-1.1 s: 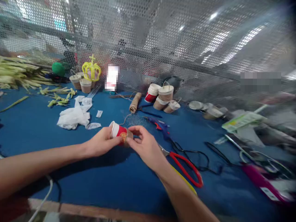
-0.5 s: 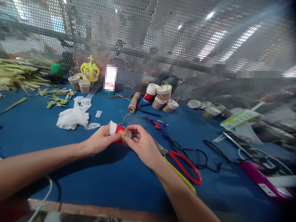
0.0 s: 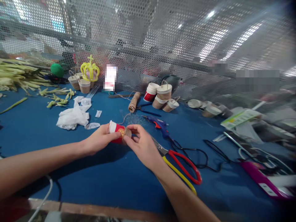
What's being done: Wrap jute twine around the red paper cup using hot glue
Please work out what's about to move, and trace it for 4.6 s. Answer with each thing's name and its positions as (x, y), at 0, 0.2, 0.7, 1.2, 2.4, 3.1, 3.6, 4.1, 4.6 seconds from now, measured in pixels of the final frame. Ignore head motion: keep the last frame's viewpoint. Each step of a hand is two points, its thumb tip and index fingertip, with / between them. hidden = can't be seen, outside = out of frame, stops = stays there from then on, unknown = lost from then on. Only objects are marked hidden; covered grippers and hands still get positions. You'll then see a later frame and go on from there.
left hand: (123, 134)/(125, 134) (122, 134)/(124, 133) (124, 136)/(126, 138) (124, 138)/(126, 139) (123, 141)/(126, 141) (124, 137)/(125, 137) (123, 130)/(124, 131) (124, 133)/(125, 134) (126, 135)/(128, 138)

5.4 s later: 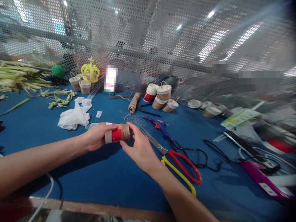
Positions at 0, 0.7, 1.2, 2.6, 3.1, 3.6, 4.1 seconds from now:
blue hot glue gun: (160, 125) (160, 125) (160, 125) (151, 132) (148, 141) stops
left hand: (120, 125)/(122, 127) (123, 126)/(124, 132) (121, 130)/(120, 133) (119, 126)/(120, 129) (121, 126)/(124, 129) (121, 128)/(124, 131) (120, 129)/(123, 135)
right hand: (123, 141)/(125, 123) (125, 144)/(124, 129) (125, 146)/(123, 132) (144, 139)/(145, 145) (141, 143)/(142, 145) (140, 144)/(142, 146) (141, 143)/(140, 140)

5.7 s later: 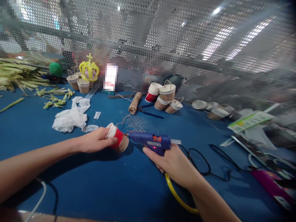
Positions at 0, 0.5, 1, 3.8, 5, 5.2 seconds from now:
blue hot glue gun: (152, 141) (152, 143) (152, 145) (151, 149) (168, 117) (162, 121)
right hand: (144, 148)/(157, 162) (145, 149)/(145, 154) (145, 150)/(144, 152) (144, 154)/(142, 155) (162, 120)/(163, 124) (161, 123)/(161, 122)

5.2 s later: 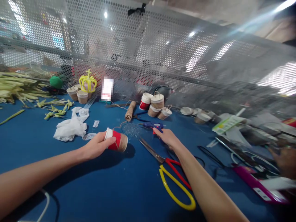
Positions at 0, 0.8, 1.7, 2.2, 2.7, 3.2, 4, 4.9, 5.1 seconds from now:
red paper cup: (116, 141) (122, 155) (119, 153) (120, 155) (121, 154) (121, 154) (119, 147) (115, 141) (116, 141)
blue hot glue gun: (155, 126) (156, 132) stops
jute twine strand: (121, 125) (123, 132) (127, 144) (129, 143) (128, 144) (128, 144) (127, 134) (125, 130) (125, 129)
left hand: (116, 137)/(115, 144) (121, 155)/(115, 161) (121, 150)/(118, 152) (121, 153)/(119, 153) (122, 153)/(121, 157) (123, 158)/(122, 160) (121, 144)/(121, 146) (117, 139)/(123, 136) (117, 139)/(123, 136)
right hand: (154, 128)/(154, 127) (123, 139)/(122, 141) (129, 133)/(129, 137) (131, 133)/(129, 136) (128, 134)/(128, 139) (127, 137)/(128, 143) (130, 133)/(128, 136) (123, 145)/(125, 137) (123, 144)/(125, 136)

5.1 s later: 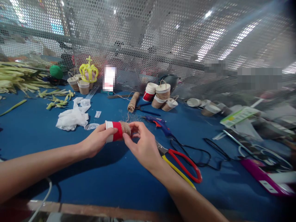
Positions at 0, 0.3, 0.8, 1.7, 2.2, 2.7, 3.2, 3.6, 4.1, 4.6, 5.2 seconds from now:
red paper cup: (118, 131) (118, 131) (120, 130) (117, 131) (119, 131) (119, 130) (122, 153) (122, 150) (120, 143) (119, 139) (118, 135)
blue hot glue gun: (160, 123) (160, 123) (160, 123) (160, 123) (160, 123) (160, 123) (160, 123) (160, 123) (159, 123) (163, 119) (154, 140)
jute twine strand: (128, 119) (128, 119) (128, 119) (126, 118) (126, 119) (127, 118) (125, 126) (125, 125) (124, 122) (123, 120) (121, 118)
left hand: (120, 129)/(126, 126) (120, 129)/(126, 125) (122, 135)/(125, 132) (120, 128)/(122, 128) (120, 131)/(122, 129) (122, 130)/(124, 129) (128, 145)/(114, 152) (126, 140)/(119, 153) (123, 134)/(120, 146) (121, 128)/(117, 142) (119, 126)/(118, 139)
right hand: (126, 134)/(128, 126) (126, 136)/(127, 128) (132, 129)/(131, 123) (125, 132)/(126, 122) (123, 136)/(125, 124) (125, 134)/(127, 123) (126, 133)/(118, 132) (137, 124)/(134, 130) (161, 126)/(161, 124) (158, 127)/(157, 129) (146, 147)/(148, 151)

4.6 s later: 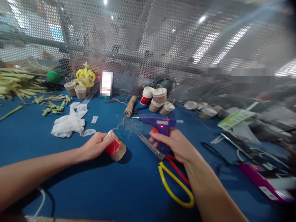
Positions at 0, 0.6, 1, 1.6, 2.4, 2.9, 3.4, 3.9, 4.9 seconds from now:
blue hot glue gun: (158, 125) (149, 147) (147, 150) (144, 154) (144, 154) (145, 151) (147, 150) (148, 147) (145, 152)
left hand: (116, 135)/(113, 149) (114, 133)/(114, 145) (115, 132)/(115, 145) (114, 132)/(116, 143) (114, 132)/(116, 144) (114, 134)/(111, 148) (113, 135)/(110, 148) (113, 136)/(104, 147) (114, 133)/(113, 145)
right hand: (153, 133)/(153, 135) (141, 155)/(143, 158) (140, 156)/(141, 160) (139, 158)/(139, 160) (139, 156)/(139, 161) (141, 153)/(139, 158) (140, 156)/(143, 165) (141, 152)/(141, 156) (140, 154)/(139, 157)

